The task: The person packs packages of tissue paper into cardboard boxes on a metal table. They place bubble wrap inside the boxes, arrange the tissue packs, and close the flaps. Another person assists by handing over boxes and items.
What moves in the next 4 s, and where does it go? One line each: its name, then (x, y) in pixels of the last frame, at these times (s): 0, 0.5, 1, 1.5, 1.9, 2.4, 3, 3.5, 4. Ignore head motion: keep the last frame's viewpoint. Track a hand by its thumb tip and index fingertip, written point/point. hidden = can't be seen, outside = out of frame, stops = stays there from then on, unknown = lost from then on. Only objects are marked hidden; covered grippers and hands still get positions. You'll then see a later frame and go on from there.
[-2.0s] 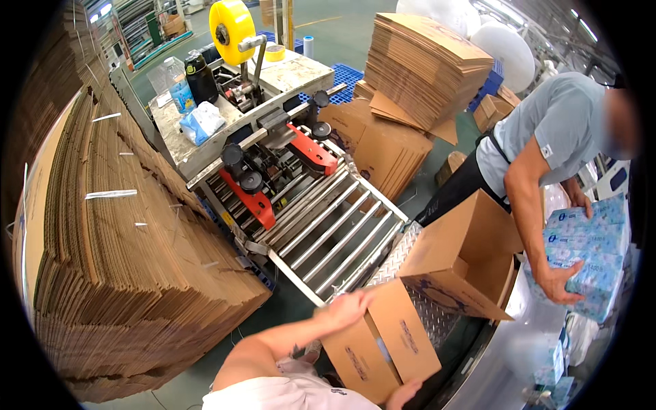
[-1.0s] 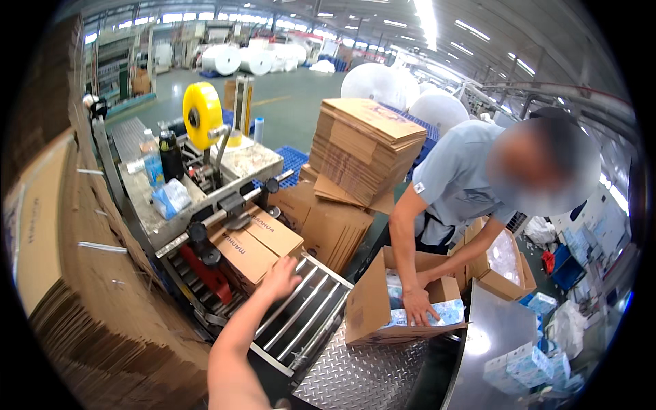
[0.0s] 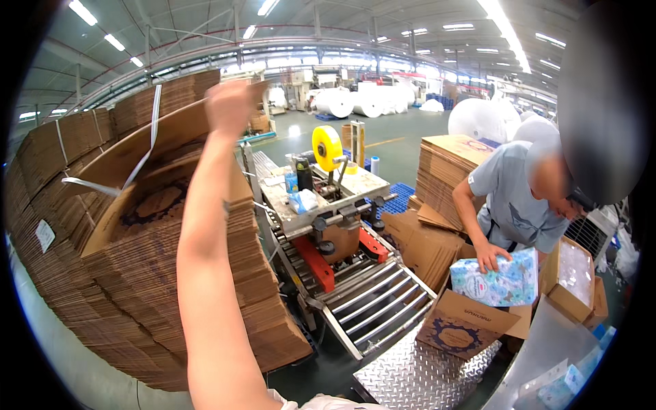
brown cardboard box: (164, 138) (449, 286) (444, 358) (464, 355) (430, 364) (426, 367) (440, 392) (396, 356) (421, 374)
left hand: (256, 92)/(247, 97) (539, 237)/(516, 219) (413, 317)/(424, 300) (407, 326)/(396, 327) (387, 378)/(399, 376) (389, 337)/(392, 340) (426, 333)/(426, 331) (374, 350)/(388, 337) (378, 349)/(387, 325)
right hand: outside (447, 382)/(462, 375) (478, 383)/(488, 387) (497, 382)/(500, 378) (429, 391)/(445, 377) (475, 338)/(470, 341) outside (438, 406)/(425, 404) (445, 402)/(458, 391)

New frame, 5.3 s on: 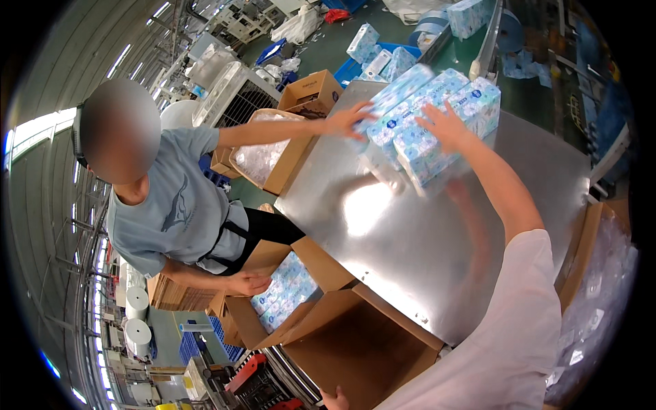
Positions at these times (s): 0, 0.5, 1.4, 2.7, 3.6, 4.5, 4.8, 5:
brown cardboard box: (364, 348) (354, 348) (340, 356) stops
blue floral tissue pack: (451, 131) (428, 181) (439, 259) (484, 246) (344, 355) (386, 335) stops
blue floral tissue pack: (415, 108) (415, 108) (400, 262) (442, 259) (314, 376) (369, 353) stops
blue floral tissue pack: (469, 15) (469, 15) (414, 97) (403, 274) (298, 389) (336, 366) (343, 367) (347, 367)
left hand: (341, 386)/(322, 385) (378, 326)/(366, 315) (390, 284)/(389, 274) (391, 257)/(393, 243) (328, 388)/(311, 384) (359, 323)/(338, 328) (362, 320)/(349, 317) (376, 308)/(368, 308)
right hand: (444, 147)/(419, 118) (391, 213)/(372, 184) (372, 158)/(363, 145) (488, 225)/(472, 232) (358, 345)/(346, 336) (418, 322)/(411, 316) (581, 316)/(595, 308) (566, 324)/(578, 320)

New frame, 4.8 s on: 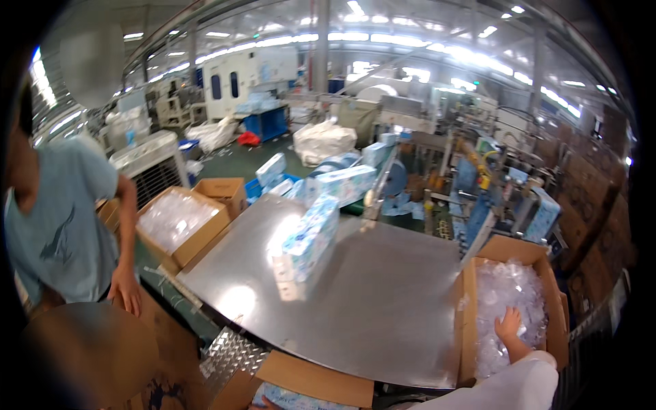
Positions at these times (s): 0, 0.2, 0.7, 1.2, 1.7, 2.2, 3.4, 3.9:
brown cardboard box: (302, 387) (302, 387) (287, 402) outside stops
small clear plastic packet: hidden hidden (495, 334) (445, 316) hidden hidden hidden hidden
blue floral tissue pack: (308, 236) (308, 236) (308, 236) (308, 236) (308, 236) (302, 247) (385, 315) (385, 315)
blue floral tissue pack: (343, 184) (343, 184) (343, 184) (343, 184) (343, 184) (343, 184) (350, 278) (346, 309)
blue floral tissue pack: hidden hidden hidden hidden (345, 176) (345, 176) (319, 203) (288, 245)
left hand: (269, 409)/(253, 407) (286, 390)/(274, 393) (308, 378)/(295, 376) (326, 373)/(320, 366) outside (308, 403)/(285, 401) (355, 321)/(319, 299) (334, 319)/(307, 301)
right hand: (493, 321)/(501, 310) (483, 341)/(493, 335) (501, 322)/(504, 326) (455, 313)/(446, 318) (303, 382)/(291, 372) (290, 283)/(269, 269) (331, 221)/(331, 200) (316, 259)/(304, 241)

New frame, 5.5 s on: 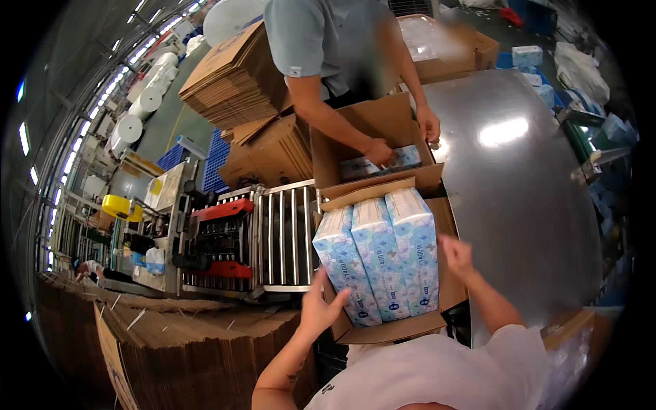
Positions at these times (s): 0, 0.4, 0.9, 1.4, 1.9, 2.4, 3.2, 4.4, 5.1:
brown cardboard box: (387, 266) (387, 266) (387, 266) (388, 267) (380, 263) (365, 273) (278, 270) (160, 250) (160, 250)
brown cardboard box: (111, 364) (111, 364) (111, 364) (111, 364) (111, 364) (111, 364) (111, 364) (111, 364) (111, 401)
blue floral tissue pack: (415, 251) (410, 268) (416, 259) (415, 259) (415, 259) (382, 270) hidden hidden hidden
blue floral tissue pack: (379, 258) (379, 274) (386, 266) (380, 266) (380, 266) (366, 290) hidden hidden hidden
blue floral tissue pack: (345, 264) (348, 281) (357, 269) (355, 271) hidden hidden hidden hidden hidden
left hand: (346, 290)/(326, 268) (365, 209)/(356, 213) (387, 252)/(377, 231) (381, 295)/(375, 277) (375, 211)/(369, 207) (320, 270)/(314, 274) (296, 252)/(289, 257) (186, 299)/(170, 287) (75, 333)/(72, 331)
right hand: (445, 241)/(442, 243) (372, 217)/(385, 207) (390, 229)/(393, 208) (396, 257)/(396, 239) (415, 265)/(415, 255) (447, 262)/(445, 262) (392, 285)/(400, 278) (440, 302)/(444, 301) (414, 275)/(414, 272)

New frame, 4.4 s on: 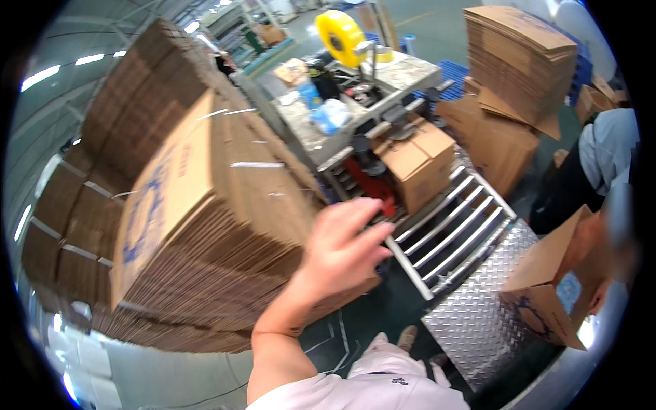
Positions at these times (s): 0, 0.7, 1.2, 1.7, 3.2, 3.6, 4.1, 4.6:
brown cardboard box: (162, 195) (113, 216) (529, 297) (509, 340) (482, 336) (507, 375) (483, 307) (476, 314)
left hand: (378, 245)/(382, 217) (127, 137)/(123, 130) unknown
right hand: (459, 396)/(460, 398) (478, 366)/(480, 362) (504, 365)/(529, 349) (531, 381)/(542, 383) (541, 347)/(560, 334) (534, 398)/(540, 387) (528, 368)/(522, 350) (500, 366)/(530, 349)

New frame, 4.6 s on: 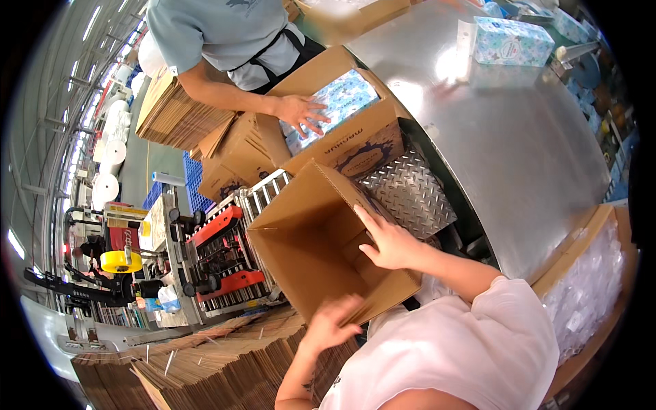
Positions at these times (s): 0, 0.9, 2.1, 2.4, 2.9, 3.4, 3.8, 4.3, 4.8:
brown cardboard box: (328, 246) (352, 240) (395, 211) (397, 210) (389, 217) (384, 209) (387, 204) (406, 192) (399, 149)
blue floral tissue pack: hidden hidden hidden hidden (521, 17) (521, 17) (521, 17) (521, 17) (502, 5)
left hand: (356, 320)/(347, 298) (304, 268)/(295, 255) (352, 247)/(336, 231) (353, 247)/(337, 231) (349, 248)/(333, 233) (343, 239)/(329, 223) (338, 233)/(326, 217) (334, 238)/(326, 227) (336, 246)/(317, 249)
right hand: (367, 243)/(363, 204) (407, 237)/(411, 232) (452, 200)/(467, 170) (453, 200)/(467, 170) (452, 203)/(465, 173) (445, 202)/(455, 184) (440, 203)/(451, 186) (482, 77)/(484, 65) (495, 15)/(502, 12)

